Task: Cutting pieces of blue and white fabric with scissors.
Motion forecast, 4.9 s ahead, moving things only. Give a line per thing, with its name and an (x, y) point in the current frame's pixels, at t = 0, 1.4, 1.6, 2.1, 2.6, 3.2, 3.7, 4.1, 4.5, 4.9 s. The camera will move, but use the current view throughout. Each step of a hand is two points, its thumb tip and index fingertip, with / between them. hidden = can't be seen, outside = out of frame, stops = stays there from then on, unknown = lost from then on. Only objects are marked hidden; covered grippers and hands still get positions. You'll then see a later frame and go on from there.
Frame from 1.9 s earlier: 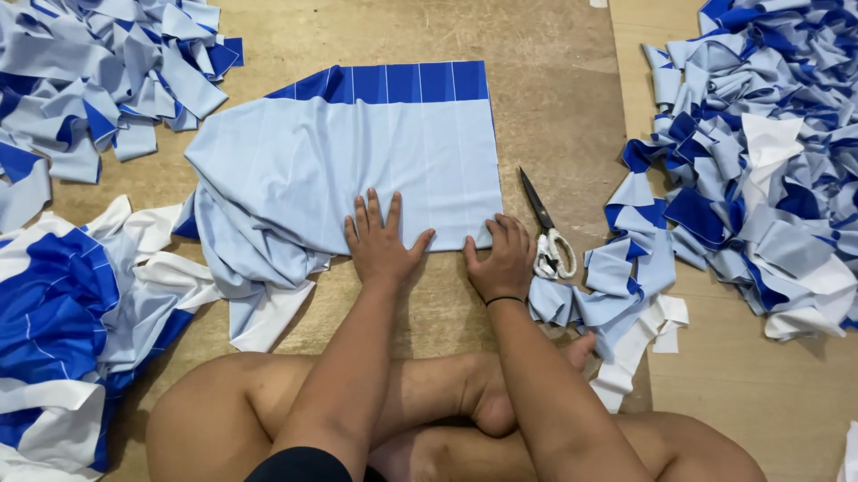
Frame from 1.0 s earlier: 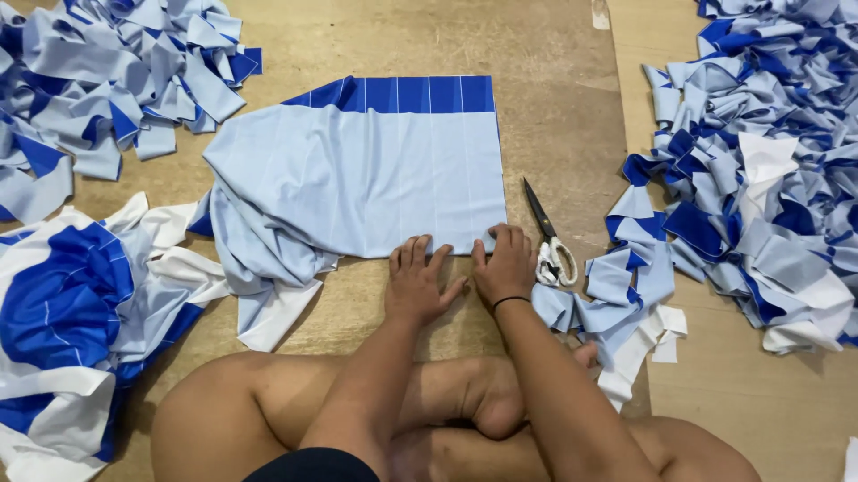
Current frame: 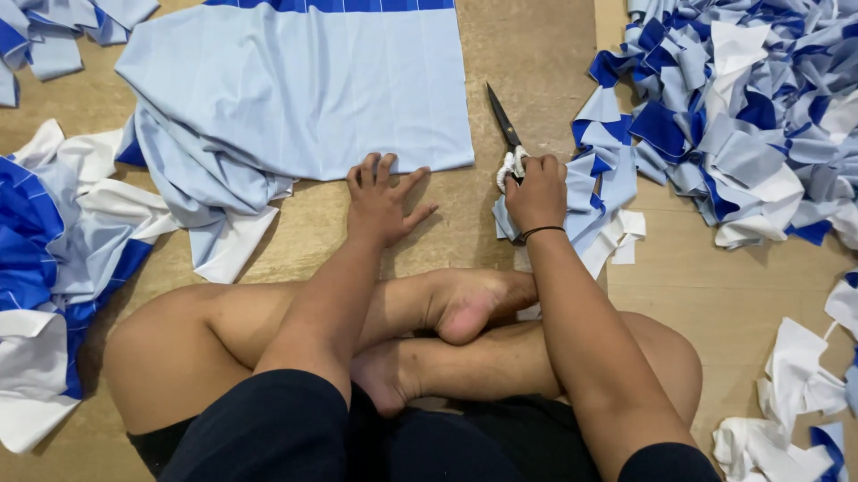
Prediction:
white-handled scissors: (513, 145) (460, 231) (461, 237) (444, 227) (440, 218) (439, 211) (437, 183) (435, 168) (430, 155) (427, 156)
left hand: (434, 207)/(425, 167) (432, 213)/(418, 174) (431, 218)/(418, 179) (429, 214)/(419, 175) (429, 214)/(420, 173) (428, 212)/(420, 171) (421, 210)/(418, 169) (422, 215)/(417, 167) (414, 188)/(407, 144) (386, 109)/(374, 71)
right hand: (508, 178)/(524, 159) (447, 245)/(474, 274) (449, 243)/(477, 279) (423, 255)/(447, 273) (419, 239)/(443, 265) (418, 238)/(447, 257) (416, 206)/(442, 230) (414, 193)/(436, 215) (408, 168)/(426, 196) (400, 185)/(433, 209)

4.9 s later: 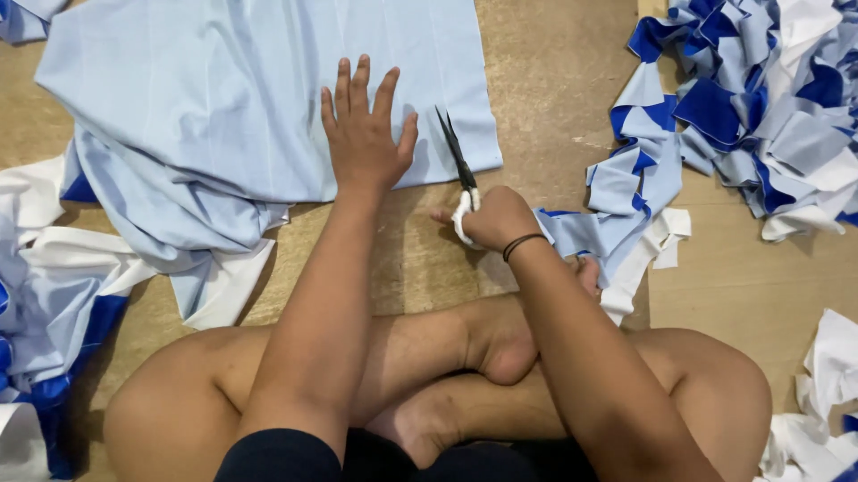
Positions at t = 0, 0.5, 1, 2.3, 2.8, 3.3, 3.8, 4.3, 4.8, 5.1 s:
white-handled scissors: (464, 177) (512, 220) (512, 215) (512, 215) (512, 215) (512, 215) (523, 237) (527, 242) (522, 247) (505, 234)
left hand: (407, 113)/(392, 68) (421, 113)/(410, 62) (398, 91)/(376, 39) (409, 96)/(351, 31) (442, 161)/(429, 111) (443, 176)/(429, 125) (451, 187)/(433, 132) stops
right hand: (431, 211)/(467, 231) (540, 254)/(545, 254) (463, 54)/(482, 17) (443, 74)/(466, 0) (452, 61)/(469, 8) (498, 239)/(513, 224) (538, 260)/(547, 243) (533, 277)/(535, 264) (538, 290)/(531, 272) (501, 269)/(501, 267)

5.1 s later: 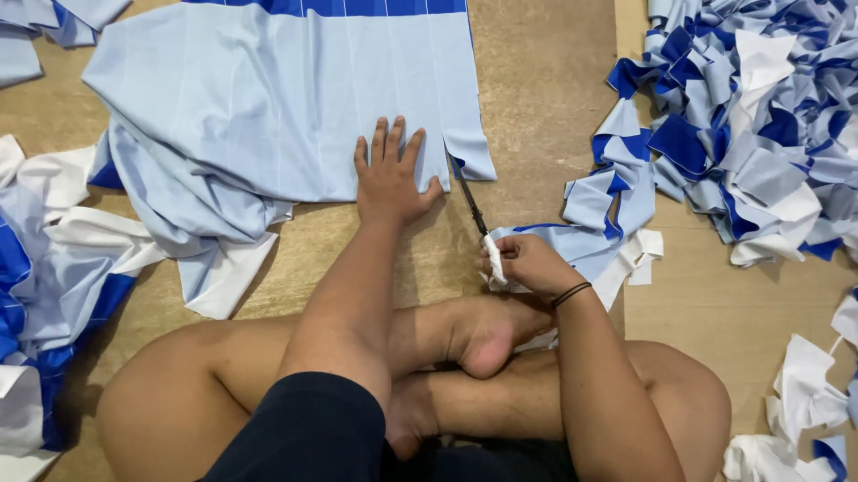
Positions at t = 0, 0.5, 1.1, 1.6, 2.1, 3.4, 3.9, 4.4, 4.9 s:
white-handled scissors: (481, 226) (463, 199) (448, 169) (445, 150) (439, 128) (435, 68) (431, 32) (429, 11) outside
right hand: (478, 264)/(479, 263) (453, 221)/(469, 247) (427, 191)/(456, 220) (423, 171)/(447, 196) (420, 148)/(441, 176) (417, 88)/(441, 116) (410, 52)/(432, 81) (406, 40)/(432, 70) (397, 13)/(428, 38)

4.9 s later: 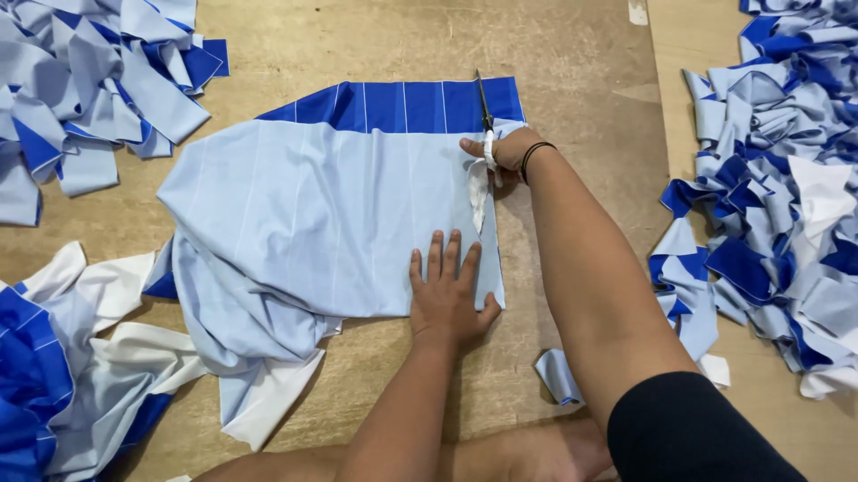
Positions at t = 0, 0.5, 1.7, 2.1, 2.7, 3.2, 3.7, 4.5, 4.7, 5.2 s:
white-handled scissors: (487, 123) (517, 245) (585, 322) stops
large blue striped fabric: (332, 221) (332, 221) (332, 221) (332, 221) (332, 221) (332, 221) (332, 221) (325, 222) (312, 219) (315, 220)
narrow blue fabric strip: hidden (519, 137) (519, 137) (497, 142) (857, 249) (759, 254) hidden hidden hidden hidden
left hand: (490, 297)/(473, 241) (491, 298)/(478, 244) (488, 286)/(478, 235) (490, 297)/(478, 245) (487, 302)/(477, 251) (480, 307)/(471, 257) (468, 305)/(458, 280) (357, 306)/(356, 318) (343, 316)/(345, 321) (347, 306)/(350, 308)
right hand: (458, 143)/(486, 162) (490, 266)/(511, 285) (542, 173)/(536, 119) (511, 157)/(501, 148) (787, 253)/(845, 239) (737, 256)/(767, 251) (509, 353)/(509, 332) (501, 305)/(519, 300) (492, 300)/(512, 296) (476, 307)/(497, 312)

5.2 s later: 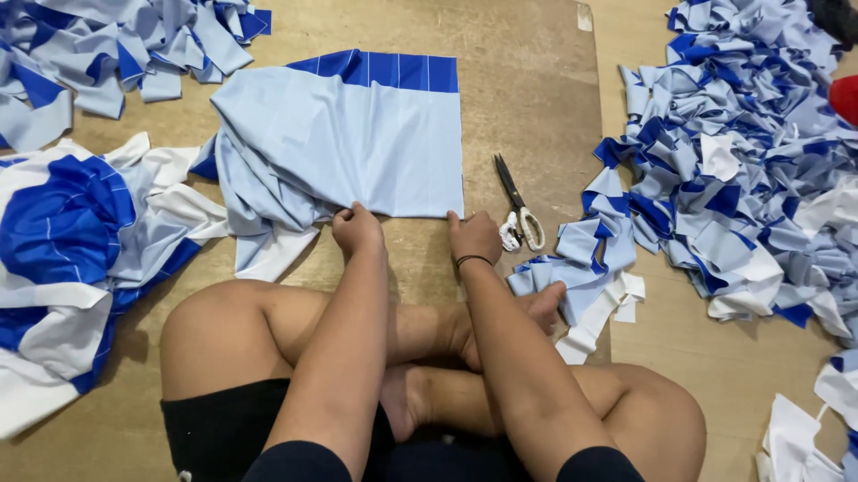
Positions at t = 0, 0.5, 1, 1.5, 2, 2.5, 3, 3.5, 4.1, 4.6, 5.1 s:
large blue striped fabric: (339, 147) (347, 149) (458, 130) (441, 87) (378, 123) (380, 158) (374, 159) (372, 154) stops
left hand: (354, 203)/(356, 212) (352, 198)/(360, 204) (325, 125)/(354, 115) outside (385, 150)/(386, 156) (376, 204)/(376, 214) (367, 215)/(377, 225) (457, 172)/(441, 140) (456, 176)/(426, 129) (457, 175)/(427, 128) (465, 158)/(437, 113)
right hand: (450, 215)/(467, 225) (475, 215)/(485, 216) (670, 133)/(688, 138) (643, 10)/(655, 5) (519, 166)/(526, 167) (500, 228)/(507, 231) (504, 229)/(512, 229) (500, 213)/(508, 228) (502, 216)/(509, 225) (504, 208)/(507, 229) (503, 209)/(513, 226)

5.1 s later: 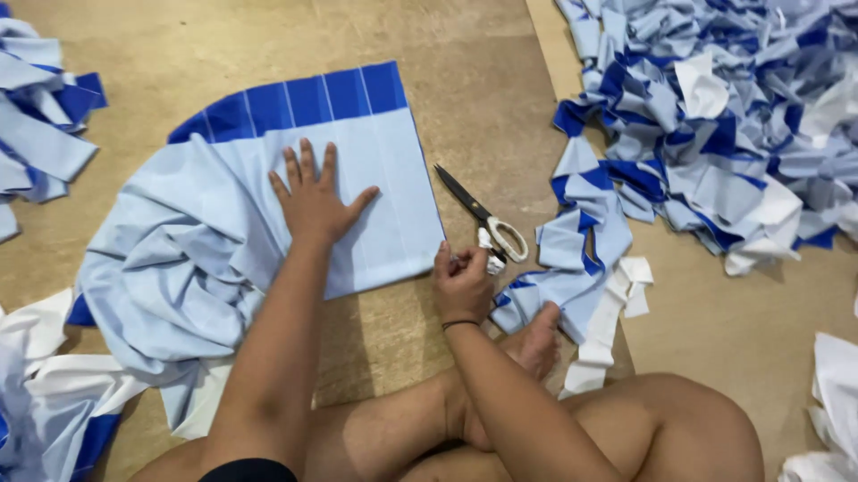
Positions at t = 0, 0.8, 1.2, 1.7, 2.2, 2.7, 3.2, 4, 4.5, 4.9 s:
white-handled scissors: (483, 217) (483, 217) (483, 217) (483, 217) (483, 217) (483, 217) (495, 226) (450, 317) (448, 316) (442, 307)
large blue striped fabric: (261, 221) (285, 217) (286, 231) (280, 248) (264, 257) (249, 258) stops
left hand: (378, 191)/(327, 144) (370, 153)/(313, 107) (396, 272)/(366, 238) (393, 285)/(377, 260) (395, 284)/(380, 257) (411, 302)/(395, 269) (414, 304)/(398, 273) (413, 295)/(397, 267) (411, 288)/(399, 263) (413, 288)/(403, 266)
right hand: (442, 244)/(460, 259) (444, 254)/(460, 269) (439, 262)/(460, 269) (449, 266)/(456, 260) (448, 266)/(455, 261) (456, 265)/(467, 258) (502, 262)/(513, 244) (443, 352)/(454, 360) (439, 337)/(463, 365) (422, 334)/(455, 357)

